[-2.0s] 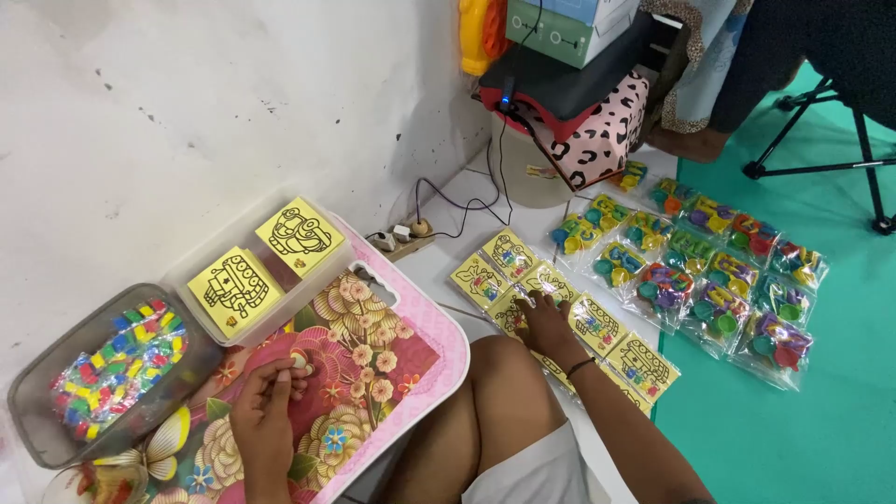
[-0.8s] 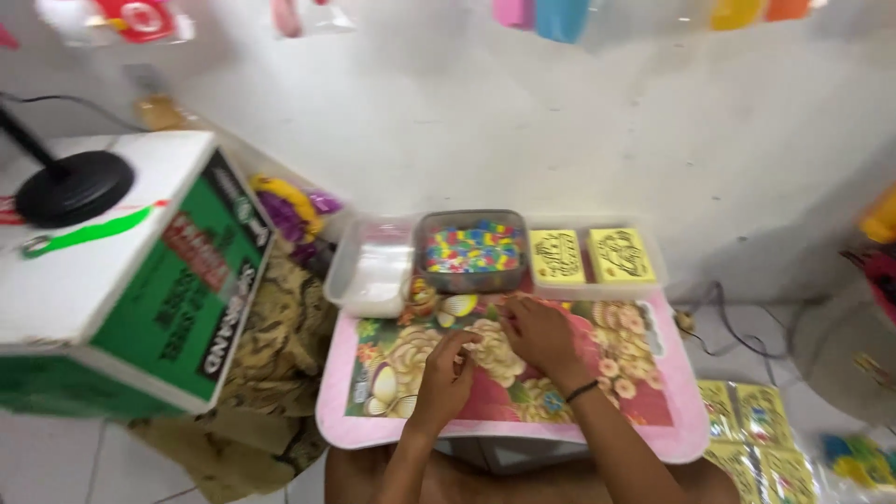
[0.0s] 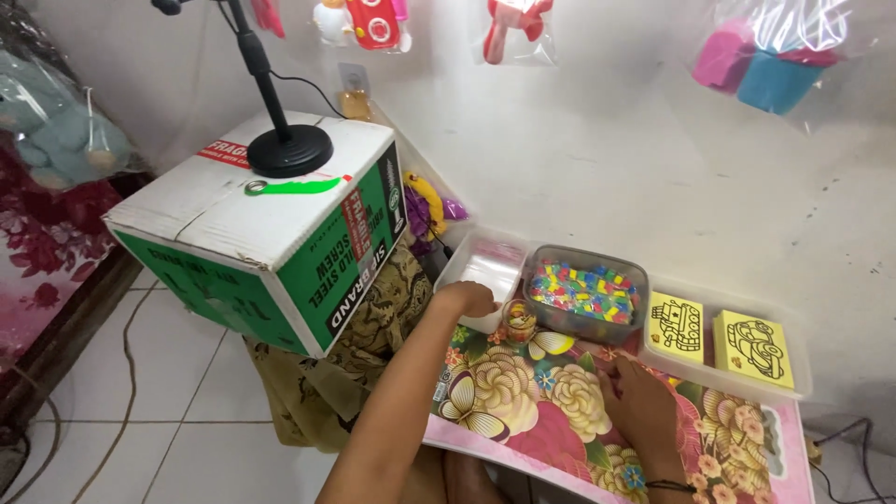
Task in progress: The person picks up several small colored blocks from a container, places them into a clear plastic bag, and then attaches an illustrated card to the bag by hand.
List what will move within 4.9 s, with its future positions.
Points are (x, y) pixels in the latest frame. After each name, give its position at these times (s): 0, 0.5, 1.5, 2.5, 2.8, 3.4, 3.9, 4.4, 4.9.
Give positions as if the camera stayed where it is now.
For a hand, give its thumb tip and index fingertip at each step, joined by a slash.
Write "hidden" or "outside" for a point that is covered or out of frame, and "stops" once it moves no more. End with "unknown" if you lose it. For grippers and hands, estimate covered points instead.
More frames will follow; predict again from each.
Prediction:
clear plastic bag: (489, 274) (498, 280) (656, 390) (632, 387) (635, 385) (636, 384) (632, 379) stops
left hand: (494, 305)/(483, 305) (500, 310)/(488, 307) (621, 407)/(638, 401) (591, 365)/(606, 355) (617, 373)/(630, 367) (603, 361)/(603, 364) (603, 357)/(599, 362) (612, 375)/(606, 381) (597, 346)/(594, 367)
right hand: (603, 378)/(611, 377) (609, 387)/(619, 388) (674, 390)/(664, 401) (690, 394)/(698, 394) (675, 390)/(683, 389) (680, 389)/(674, 398) (683, 389)/(675, 397) (665, 393)/(648, 394) (680, 387)/(659, 396)

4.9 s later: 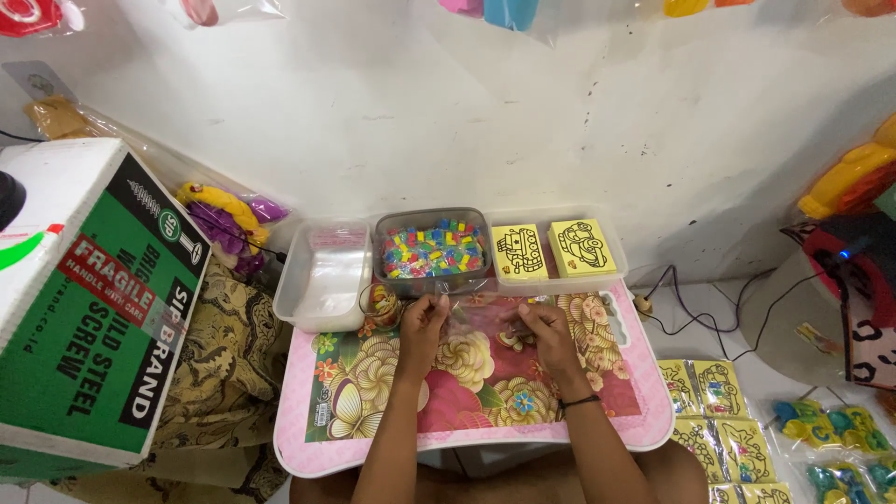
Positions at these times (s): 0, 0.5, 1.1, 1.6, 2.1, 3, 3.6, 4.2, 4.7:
right hand: (521, 302)/(509, 318) (527, 300)/(509, 303) (535, 299)/(515, 276) (536, 299)/(515, 291) (535, 291)/(514, 301) (537, 294)/(518, 313) (546, 290)/(518, 289) (571, 290)/(530, 285) (551, 291)/(534, 283)

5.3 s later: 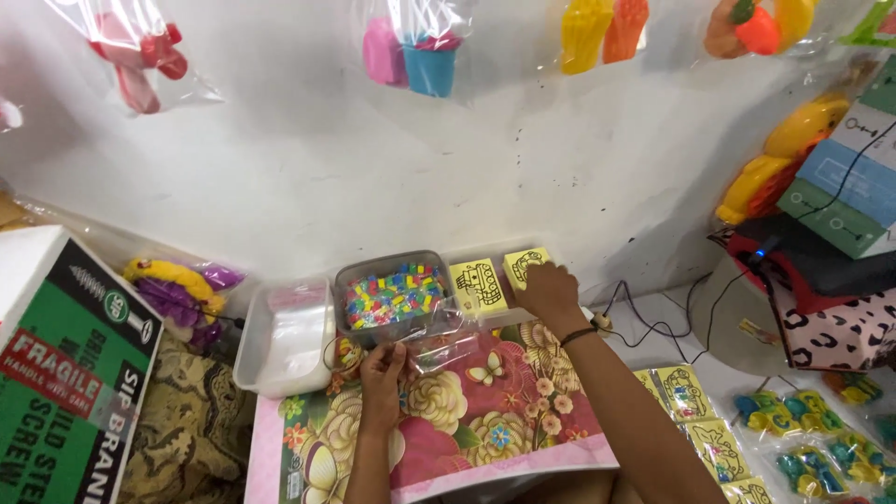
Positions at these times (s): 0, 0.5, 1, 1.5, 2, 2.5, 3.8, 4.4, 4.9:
clear plastic bag: (441, 346) (446, 347) (447, 346) (442, 352) (437, 353) (445, 356) (455, 356) stops
yellow card with car drawing: (528, 267) (528, 267) (525, 275) (515, 305) (510, 336) (519, 338) (502, 349) (477, 349) (466, 350)
left hand: (401, 347)/(411, 354) (404, 346)/(414, 353) (407, 348)/(416, 353) (403, 352)/(411, 355) (405, 350)/(412, 356) (408, 351)/(417, 355) (419, 350)/(436, 369) (432, 365)/(438, 364) (436, 369)/(435, 370)
right hand: (519, 287)/(536, 288) (504, 275)/(522, 286) (538, 283)/(533, 280) (548, 296)/(533, 295) (522, 342)/(528, 306) (532, 338)/(536, 314) (516, 342)/(521, 320) (510, 338)/(508, 330) (504, 346)/(501, 334)

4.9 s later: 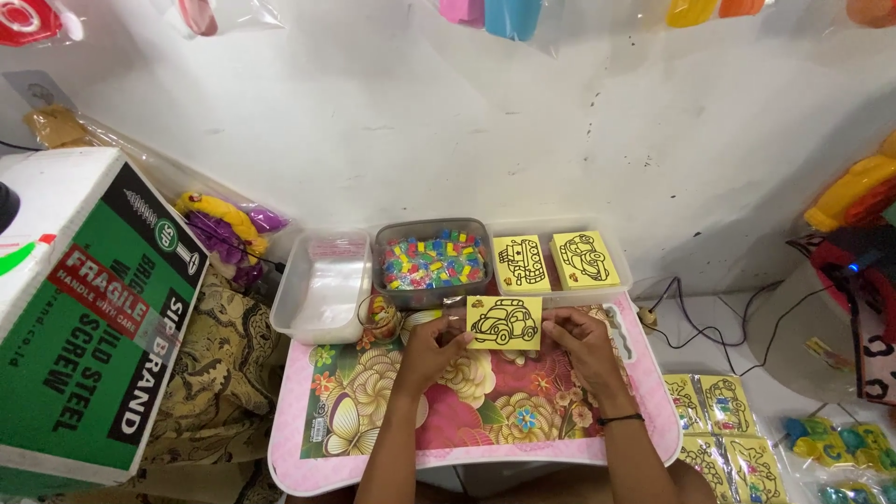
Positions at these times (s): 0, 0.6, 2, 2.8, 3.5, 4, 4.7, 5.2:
yellow card with car drawing: (504, 323) (495, 324) (485, 327) stops
left hand: (470, 337)/(469, 338) (473, 338)/(468, 330) (457, 323)/(469, 322) (457, 325)/(466, 318) (460, 328)/(470, 323) (461, 327)/(466, 310) stops
right hand: (544, 324)/(542, 312) (538, 333)/(536, 314) (547, 324)/(539, 323) (539, 337)/(530, 321) (535, 339)/(526, 319) (533, 338)/(525, 318) (543, 334)/(533, 310) (559, 313)/(540, 308)

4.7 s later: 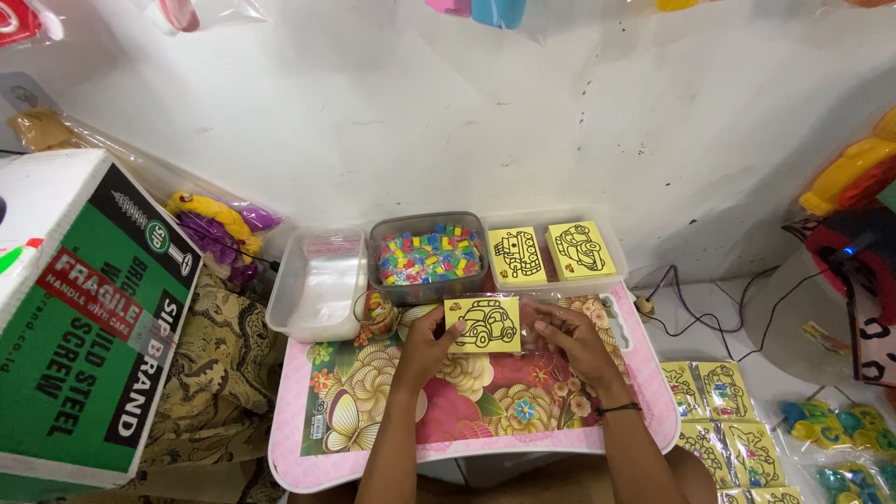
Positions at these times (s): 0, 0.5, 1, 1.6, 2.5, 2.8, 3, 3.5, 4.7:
right hand: (540, 327)/(531, 304) (556, 306)/(537, 301) (559, 305)/(540, 292) (559, 302)/(541, 301) (568, 300)/(557, 319) (574, 304)/(552, 304) (572, 304)/(549, 301) (573, 307)/(549, 309) (573, 307)/(556, 314)

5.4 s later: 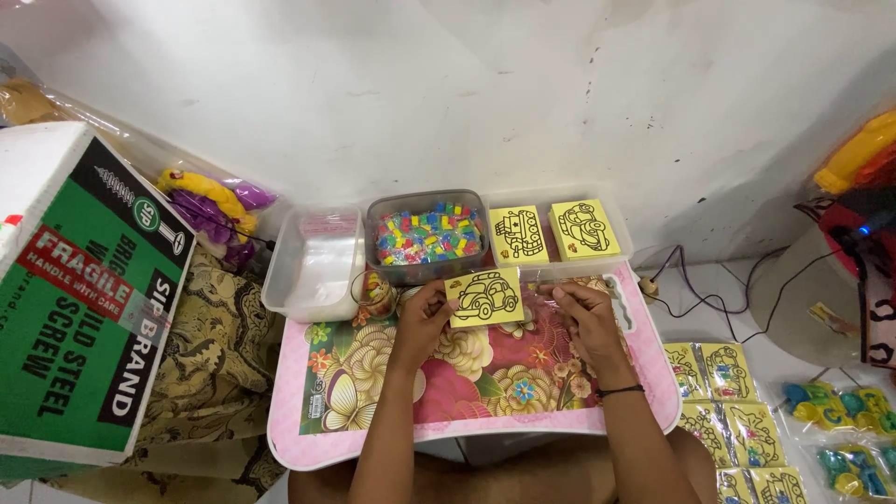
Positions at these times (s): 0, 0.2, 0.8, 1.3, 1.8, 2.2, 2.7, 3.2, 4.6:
clear plastic bag: (501, 298) (502, 297) (503, 298) (506, 298) (508, 299) (508, 298) (507, 296) (504, 294) (490, 283)
right hand: (558, 289)/(549, 286) (559, 288)/(543, 279) (553, 293)/(542, 291) (564, 300)/(552, 303) (568, 297)/(555, 298) (569, 298)/(553, 298) (568, 289)/(551, 288) (586, 287)/(568, 280) (462, 248)/(438, 240)

